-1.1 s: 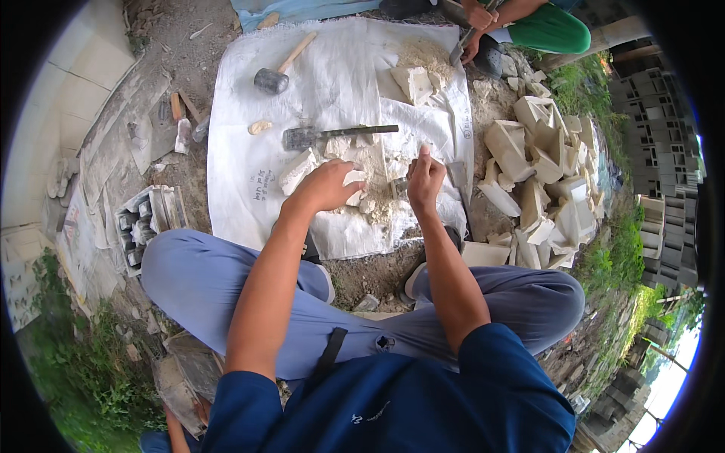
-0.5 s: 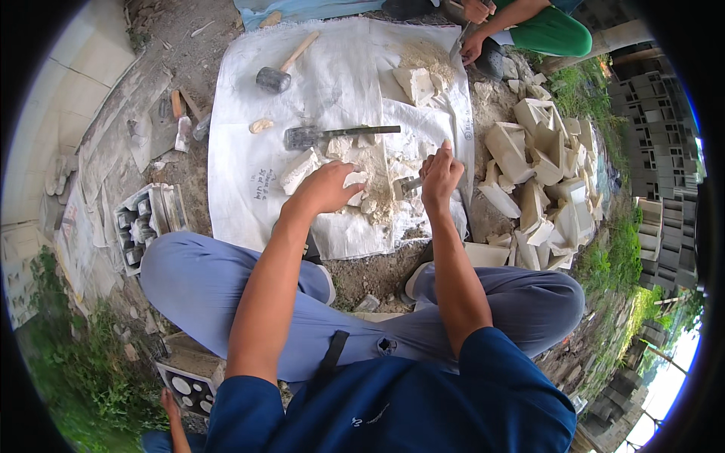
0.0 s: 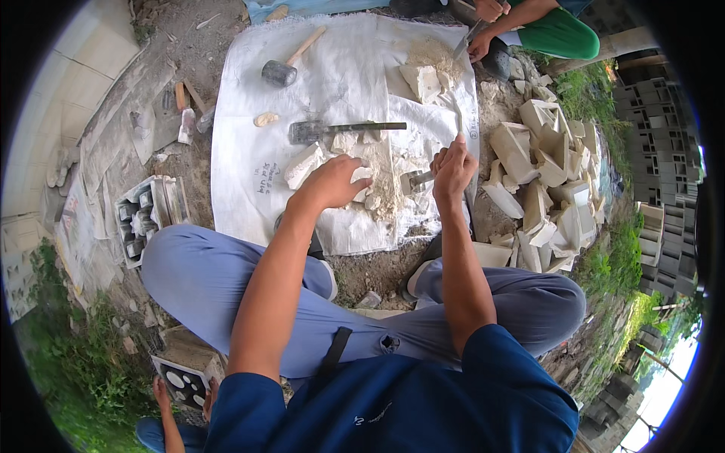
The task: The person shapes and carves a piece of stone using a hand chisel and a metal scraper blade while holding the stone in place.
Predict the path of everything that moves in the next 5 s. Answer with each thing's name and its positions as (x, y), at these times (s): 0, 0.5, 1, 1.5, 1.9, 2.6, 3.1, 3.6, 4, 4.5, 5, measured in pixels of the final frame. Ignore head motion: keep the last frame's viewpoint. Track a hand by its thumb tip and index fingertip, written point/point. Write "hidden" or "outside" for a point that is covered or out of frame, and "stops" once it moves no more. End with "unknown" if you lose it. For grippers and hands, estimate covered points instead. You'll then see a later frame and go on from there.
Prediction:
right hand: (463, 137)/(453, 169) (461, 135)/(451, 166) (464, 136)/(455, 169) (462, 136)/(449, 169) (450, 141)/(442, 171) (443, 146)/(433, 174) (440, 146)/(429, 175) (440, 145)/(431, 173) (449, 141)/(437, 171) (436, 145)/(426, 172) (432, 136)/(426, 165)

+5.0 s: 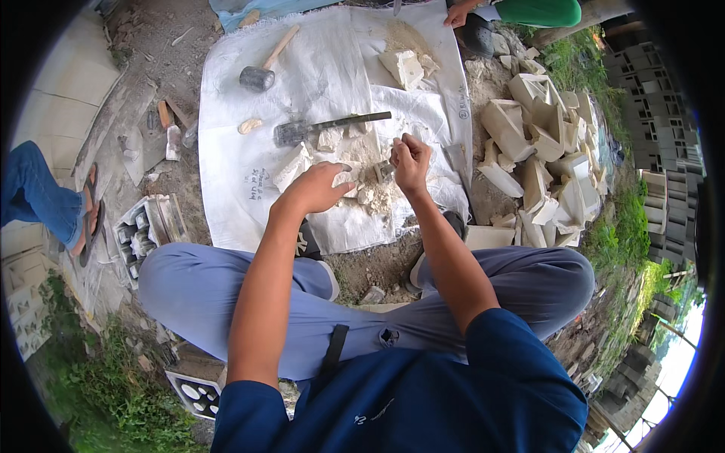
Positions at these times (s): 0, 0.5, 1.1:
small metal hammer: (386, 170) (371, 174) (369, 171)
right hand: (399, 124)/(398, 154) (378, 131)/(378, 162) (382, 122)/(382, 153)

